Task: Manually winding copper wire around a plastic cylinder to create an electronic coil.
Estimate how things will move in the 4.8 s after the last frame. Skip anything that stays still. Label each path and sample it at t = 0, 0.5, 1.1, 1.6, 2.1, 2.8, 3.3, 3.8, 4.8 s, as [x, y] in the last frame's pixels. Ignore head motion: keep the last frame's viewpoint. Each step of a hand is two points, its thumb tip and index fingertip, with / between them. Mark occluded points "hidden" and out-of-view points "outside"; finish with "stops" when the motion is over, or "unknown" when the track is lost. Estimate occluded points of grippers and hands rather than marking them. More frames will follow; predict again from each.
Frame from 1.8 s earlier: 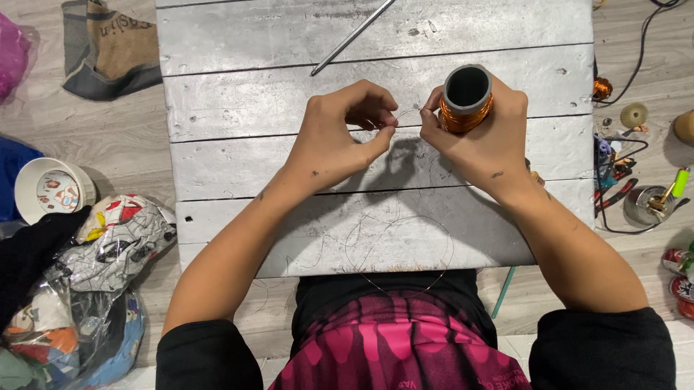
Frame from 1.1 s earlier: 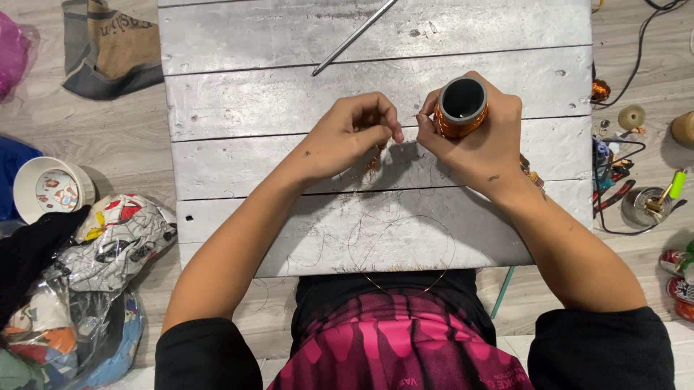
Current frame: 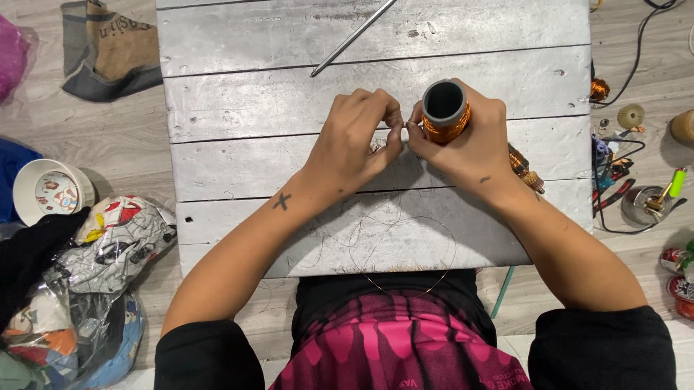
grey plastic cylinder wound with copper wire: [446, 113] [445, 117] [449, 130] [443, 116] [443, 147] [452, 114] [453, 114] [447, 130] [444, 114]
left hand: [396, 122]/[397, 120] [400, 131]/[381, 113] [397, 139]/[396, 128] [395, 120]/[394, 123] [395, 131]/[403, 145] [399, 123]/[402, 115] [397, 116]/[401, 110] [389, 123]/[401, 134] [400, 116]/[397, 121]
right hand: [412, 124]/[422, 117] [411, 128]/[420, 116] [409, 123]/[425, 122] [412, 116]/[430, 110] [408, 129]/[426, 134] [409, 116]/[427, 118] [410, 115]/[429, 116] [410, 118]/[424, 124] [411, 114]/[424, 112]

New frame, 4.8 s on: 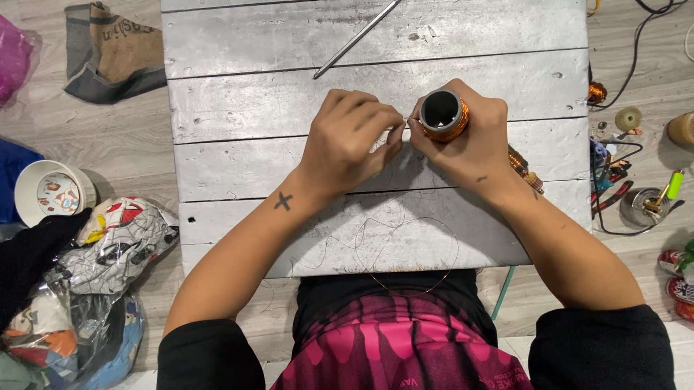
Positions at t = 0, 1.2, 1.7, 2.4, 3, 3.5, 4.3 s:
grey plastic cylinder wound with copper wire: [444, 116] [437, 136] [466, 104] [470, 91] [473, 96] [475, 83] [464, 77]
tangled bunch of loose copper wire: hidden [375, 179] [365, 173] [368, 174] [365, 174] [370, 170] [377, 163]
left hand: [400, 118]/[397, 122] [396, 134]/[406, 140] [392, 123]/[402, 129] [405, 145]/[391, 135] [404, 137]/[399, 120] [400, 131]/[413, 108] [402, 115]/[407, 83]
right hand: [411, 116]/[424, 114] [403, 118]/[423, 126] [421, 136]/[438, 114] [427, 126]/[437, 96] [423, 115]/[441, 103] [425, 112]/[442, 98] [449, 120]/[443, 67]

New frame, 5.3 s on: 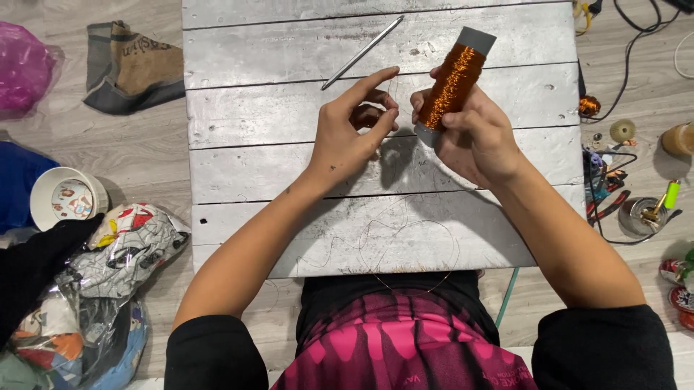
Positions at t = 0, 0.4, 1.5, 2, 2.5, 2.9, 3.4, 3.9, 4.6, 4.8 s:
grey plastic cylinder wound with copper wire: [453, 87] [453, 84] [454, 108] [434, 134] [426, 141] [422, 137] [415, 123] [400, 122] [386, 108] [388, 110]
tangled bunch of loose copper wire: [375, 156] [380, 166] [390, 176] hidden hidden hidden hidden hidden hidden hidden
left hand: [395, 118]/[398, 69] [394, 131]/[402, 78] [397, 144]/[407, 97] [391, 119]/[402, 93] [392, 118]/[407, 95] [394, 120]/[406, 89] [426, 158]/[418, 99] [409, 137]/[416, 103] [392, 129]/[390, 86] [401, 126]/[390, 86]
right hand: [447, 128]/[433, 75] [436, 122]/[441, 69] [419, 139]/[460, 86] [408, 124]/[437, 127] [411, 126]/[419, 122] [408, 128]/[416, 125] [414, 117]/[417, 104] [409, 124]/[430, 105] [430, 113]/[452, 99] [427, 104]/[434, 108]

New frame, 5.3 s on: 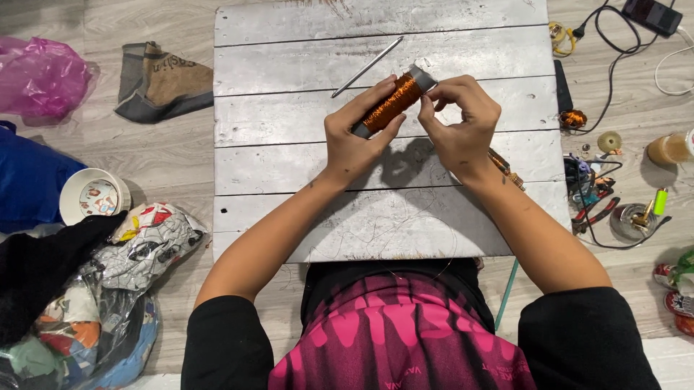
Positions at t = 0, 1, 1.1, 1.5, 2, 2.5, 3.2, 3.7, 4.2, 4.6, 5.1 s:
grey plastic cylinder wound with copper wire: [393, 103] [391, 102] [392, 101] [384, 95] [386, 96] [391, 110] [393, 111] [422, 97] [424, 94] [439, 74] [439, 70]
tangled bunch of loose copper wire: hidden hidden hidden [371, 49] [392, 67] [389, 80] [381, 79] [374, 100] [368, 120] [392, 91] [388, 91]
left hand: [406, 113]/[395, 81] [397, 117]/[397, 86] [399, 117]/[401, 85] [390, 107]/[386, 77] [384, 106]/[385, 80] [389, 125]/[395, 96] [378, 131]/[393, 91] [362, 116]/[380, 75] [371, 100]/[371, 83] [357, 91]/[364, 64] [369, 107]/[348, 105]
right hand: [423, 91]/[426, 94] [411, 108]/[413, 104] [408, 109]/[410, 105] [401, 119]/[402, 112] [401, 117]/[438, 66] [395, 124]/[404, 100] [405, 123]/[398, 93] [421, 116]/[417, 80] [425, 109]/[427, 76] [441, 92]/[438, 67] [455, 79]/[428, 71]

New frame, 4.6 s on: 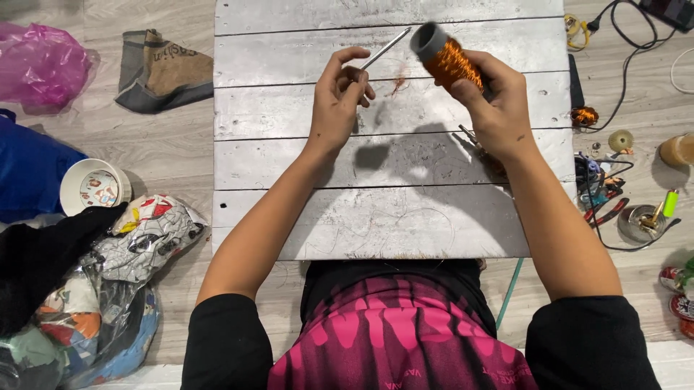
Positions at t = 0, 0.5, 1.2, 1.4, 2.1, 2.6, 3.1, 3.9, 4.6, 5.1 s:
grey plastic cylinder wound with copper wire: [449, 65] [450, 61] [460, 70] [459, 72] [477, 66] [478, 68] [480, 67] [468, 72] [467, 73] [464, 77]
tangled bunch of loose copper wire: [399, 82] [395, 83] [370, 115] [367, 112] [356, 102] [348, 96] [352, 94] [358, 99] [363, 104] [370, 112]
left hand: [363, 81]/[371, 54] [375, 99]/[354, 96] [400, 108]/[394, 123] [402, 107]/[387, 127] [383, 78]/[351, 115] [376, 77]/[377, 93] [375, 93]/[384, 84] [377, 112]/[400, 80] [390, 105]/[395, 81] [399, 114]/[407, 91]
right hand: [451, 84]/[449, 57] [467, 70]/[437, 61] [455, 82]/[438, 53] [434, 88]/[438, 80] [446, 82]/[449, 81] [442, 89]/[450, 80] [436, 99]/[455, 68] [426, 98]/[442, 83] [423, 99]/[441, 82] [427, 102]/[435, 88]

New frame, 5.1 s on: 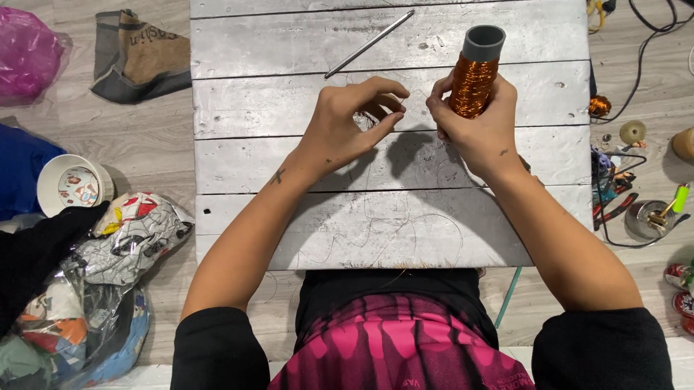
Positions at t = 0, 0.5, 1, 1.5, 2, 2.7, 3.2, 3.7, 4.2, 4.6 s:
grey plastic cylinder wound with copper wire: [475, 76] [477, 73] [460, 89] [463, 93] [451, 106] [440, 101] [462, 97] [430, 111] [425, 116] [421, 120]
tangled bunch of loose copper wire: [365, 118] [365, 126] [357, 119] [349, 111] hidden hidden [355, 111] [367, 117] [352, 120] hidden
left hand: [399, 119]/[407, 95] [393, 120]/[412, 100] [385, 111]/[399, 105] [375, 103]/[388, 96] [395, 141]/[399, 107] [391, 122]/[385, 87] [382, 108]/[380, 97] [384, 104]/[386, 101] [382, 113]/[388, 107] [381, 135]/[392, 107]
right hand: [431, 104]/[441, 88] [434, 102]/[448, 82] [424, 117]/[435, 91] [425, 117]/[438, 91] [419, 125]/[427, 104] [412, 127]/[421, 102] [424, 118]/[437, 90] [410, 130]/[416, 107] [404, 145]/[419, 109] [406, 139]/[413, 78]

